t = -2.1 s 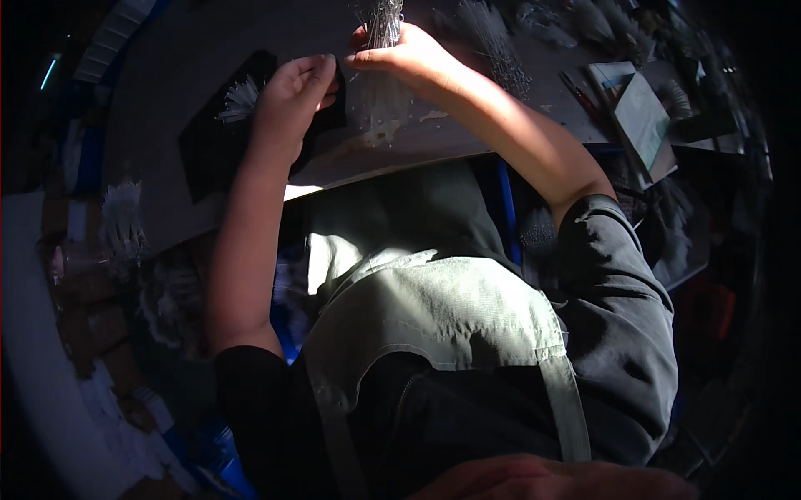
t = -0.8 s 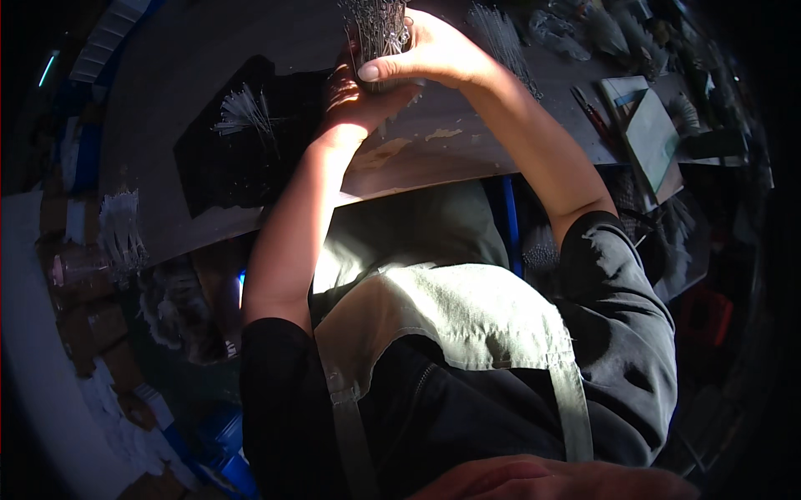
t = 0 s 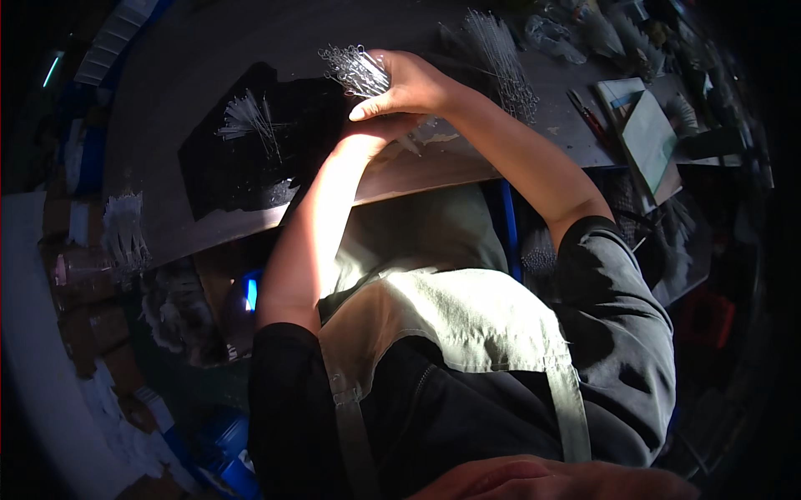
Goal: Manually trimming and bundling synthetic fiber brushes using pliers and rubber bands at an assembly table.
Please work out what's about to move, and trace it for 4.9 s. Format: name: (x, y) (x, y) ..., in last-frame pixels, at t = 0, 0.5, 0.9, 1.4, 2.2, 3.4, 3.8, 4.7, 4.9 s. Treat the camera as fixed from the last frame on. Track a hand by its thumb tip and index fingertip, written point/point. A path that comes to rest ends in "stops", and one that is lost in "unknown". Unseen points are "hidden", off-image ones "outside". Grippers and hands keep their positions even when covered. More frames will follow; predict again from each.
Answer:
bundle of white wire-handled brushes: (372, 85) (390, 82) (391, 79) (397, 124) (392, 60) (393, 91) (395, 77) (394, 130) (395, 130)
left hand: (421, 111)/(413, 82) (420, 138)/(398, 81) (385, 130)/(374, 75) (438, 77)/(447, 30) (429, 116)/(377, 51) (413, 131)/(392, 83) (384, 121)/(372, 68) (421, 79)/(420, 46) (410, 76)/(417, 42)
right hand: (352, 120)/(355, 78) (370, 98)/(359, 78) (363, 97)/(360, 74) (363, 92)/(357, 73) (359, 63)/(363, 52) (356, 101)/(367, 84) (356, 93)/(368, 81) (344, 102)/(335, 76) (351, 102)/(340, 78)

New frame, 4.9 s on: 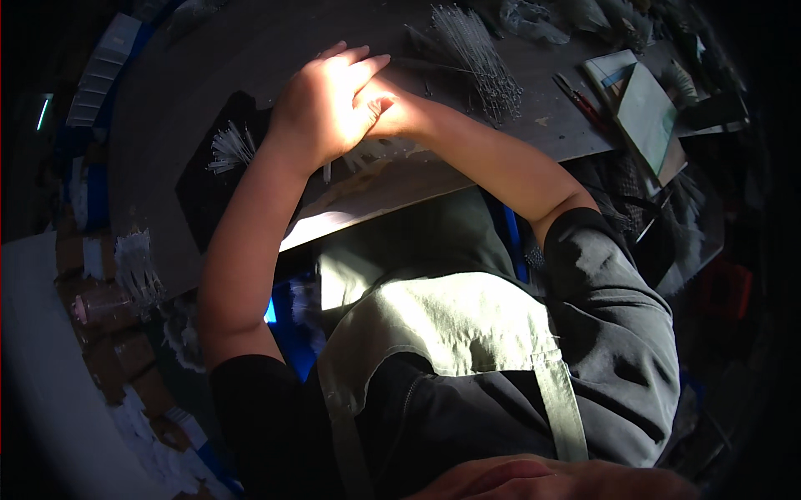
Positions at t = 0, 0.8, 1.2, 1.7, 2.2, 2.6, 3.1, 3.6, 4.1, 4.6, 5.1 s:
bundle of white wire-handled brushes: (373, 150) (354, 104) (346, 89) (341, 100) (343, 114) (349, 118) (350, 116) (341, 130) (346, 122) (362, 107) (372, 102)
left hand: (378, 92)/(381, 55) (357, 57)/(336, 22) (392, 123)/(364, 78) (386, 127)/(361, 82) (380, 130)/(338, 90) (345, 125)/(334, 115) (330, 129)/(328, 114) (307, 140)/(309, 136) (289, 143)/(294, 150) (313, 112)/(322, 102) (333, 108)/(345, 89)
right hand: (326, 127)/(311, 104) (318, 90)/(318, 80) (311, 99)/(316, 88) (303, 121)/(298, 101) (311, 119)/(309, 97) (311, 114)/(306, 92) (306, 118)/(296, 86) (313, 127)/(300, 102) (313, 102)/(303, 82) (318, 83)/(309, 68) (320, 91)/(315, 77)

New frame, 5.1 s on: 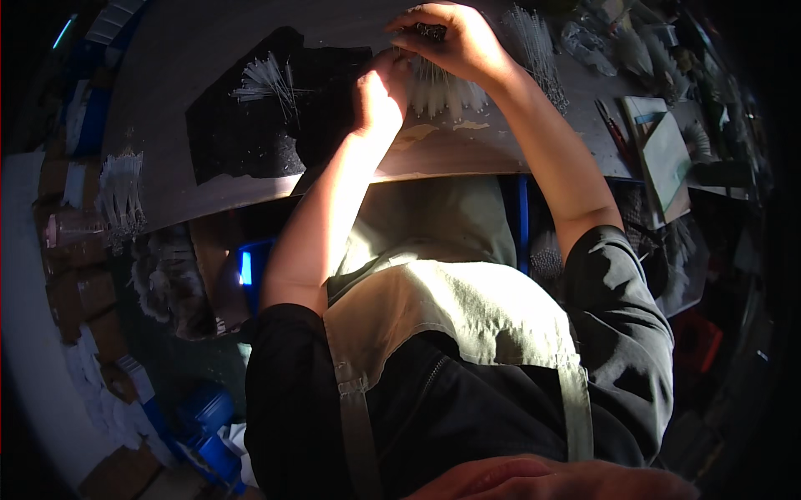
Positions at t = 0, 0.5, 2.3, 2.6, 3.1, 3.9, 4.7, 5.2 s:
bundle of white wire-handled brushes: (437, 69) (436, 69) (428, 63) (418, 62) (418, 111) (434, 91) (442, 88) (416, 75)
left hand: (392, 64)/(408, 50) (400, 76)/(403, 63) (451, 103)/(435, 46) (450, 96)/(429, 48) (446, 97)/(431, 55) (427, 92)/(436, 74) (439, 112)/(425, 60) (440, 128)/(422, 75)
right hand: (396, 39)/(396, 25) (396, 40)/(397, 29) (389, 36)/(402, 30) (380, 64)/(392, 49) (369, 69)/(387, 56) (416, 133)/(386, 83) (398, 96)/(413, 77) (390, 92)/(396, 68)

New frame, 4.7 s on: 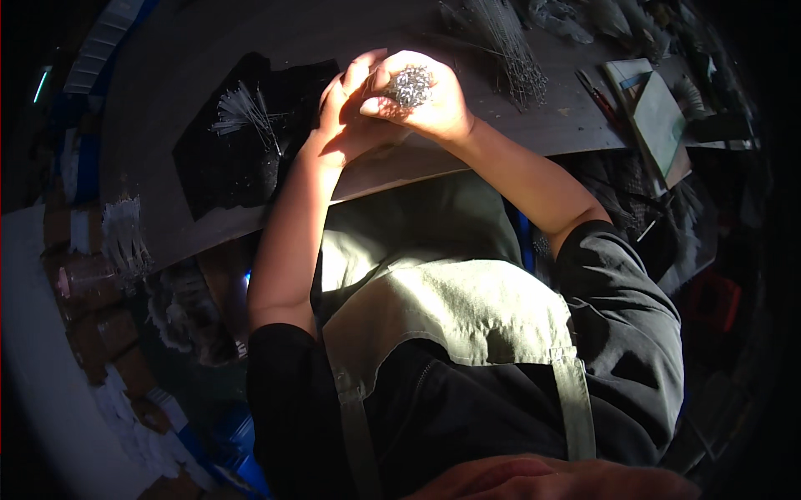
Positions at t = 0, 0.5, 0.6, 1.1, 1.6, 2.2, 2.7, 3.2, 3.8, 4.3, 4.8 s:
bundle of white wire-handled brushes: (408, 90) (382, 81) (384, 77) (391, 112) (398, 131) (394, 155) (403, 169) (356, 164) stops
left hand: (412, 114)/(389, 63) (418, 129)/(390, 78) (419, 126)/(389, 71) (373, 111)/(402, 97) (378, 95)/(409, 97) (408, 165)/(424, 141) (411, 155)/(421, 145) (368, 162)/(366, 155) (354, 157)/(356, 162) (346, 160)/(347, 165) (343, 161)/(345, 166)
right hand: (360, 110)/(373, 86) (356, 104)/(359, 79) (360, 107)/(366, 78) (353, 81)/(357, 85) (331, 92)/(345, 120) (342, 103)/(332, 61) (321, 120)/(332, 124) outside outside outside outside

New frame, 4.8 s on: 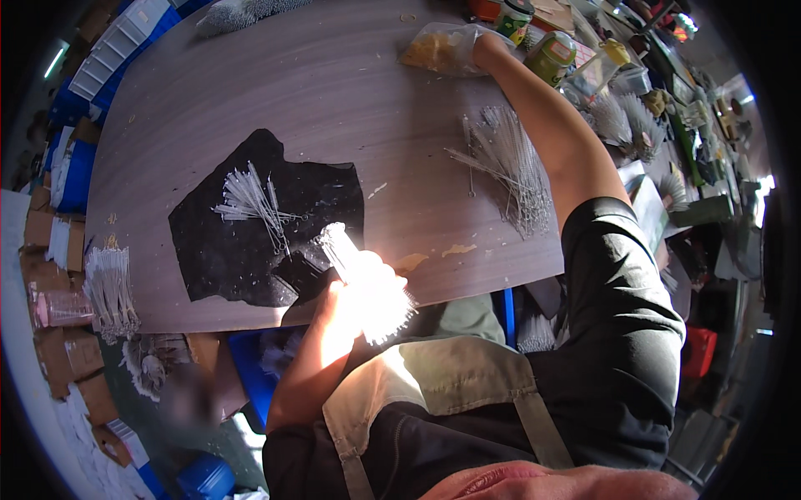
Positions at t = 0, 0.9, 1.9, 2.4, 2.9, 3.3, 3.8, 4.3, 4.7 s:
bundle of white wire-handled brushes: (365, 282) (364, 280) (364, 281) (377, 271) (385, 258) (390, 266) (396, 306) (407, 341) (411, 335)
yellow rubber band: hidden hidden hidden (423, 157) (419, 176) (410, 239) (421, 290) (455, 309) (465, 293)
yellow rubber band: hidden hidden hidden (423, 160) (432, 188) (435, 197) (441, 211) stops
left hand: (356, 279)/(357, 282) (359, 280)/(360, 282) (364, 277)/(365, 279) (385, 257)/(386, 258) (404, 252)/(398, 219) (407, 262)/(407, 242) (420, 301)/(420, 281) (430, 352)/(428, 340) (428, 355)/(428, 334)
right hand: (474, 57)/(471, 45) (481, 51)/(479, 53) (479, 39)/(488, 44) (426, 148)/(429, 150) (417, 179)/(423, 165) (418, 253)/(423, 236) (426, 299)/(421, 299) (487, 276)/(477, 281) (477, 333)/(432, 264)

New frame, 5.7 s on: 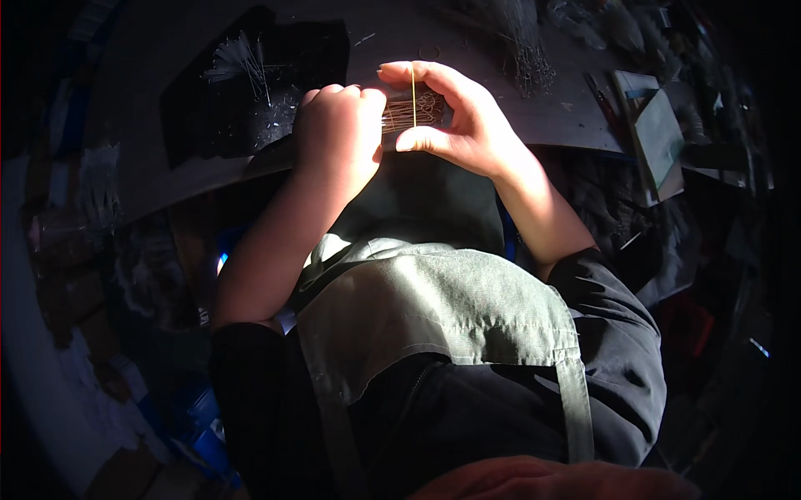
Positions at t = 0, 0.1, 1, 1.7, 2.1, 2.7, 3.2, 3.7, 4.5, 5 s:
bundle of white wire-handled brushes: (390, 116) (393, 113) (343, 71) (325, 55) stops
bundle of white wire-handled brushes: (521, 44) (521, 44) (521, 44) (508, 21) (501, 16) (491, 16) (485, 6) (487, 2) outside (526, 8)
left hand: (365, 124)/(368, 111) (368, 117)/(370, 106) (339, 74)/(364, 53) (469, 29)/(446, 5) (492, 51)/(494, 43) (471, 47)/(486, 47) (461, 28)/(461, 29) (472, 26)/(471, 25) (521, 12)/outside (558, 34)/(553, 12)
right hand: (400, 146)/(396, 73) (395, 139)/(398, 89) (599, 388)/(610, 418) (495, 43)/(541, 15) (487, 37)/(499, 13) (497, 46)/(505, 17) (493, 43)/(492, 25) (493, 43)/(498, 37) outside outside

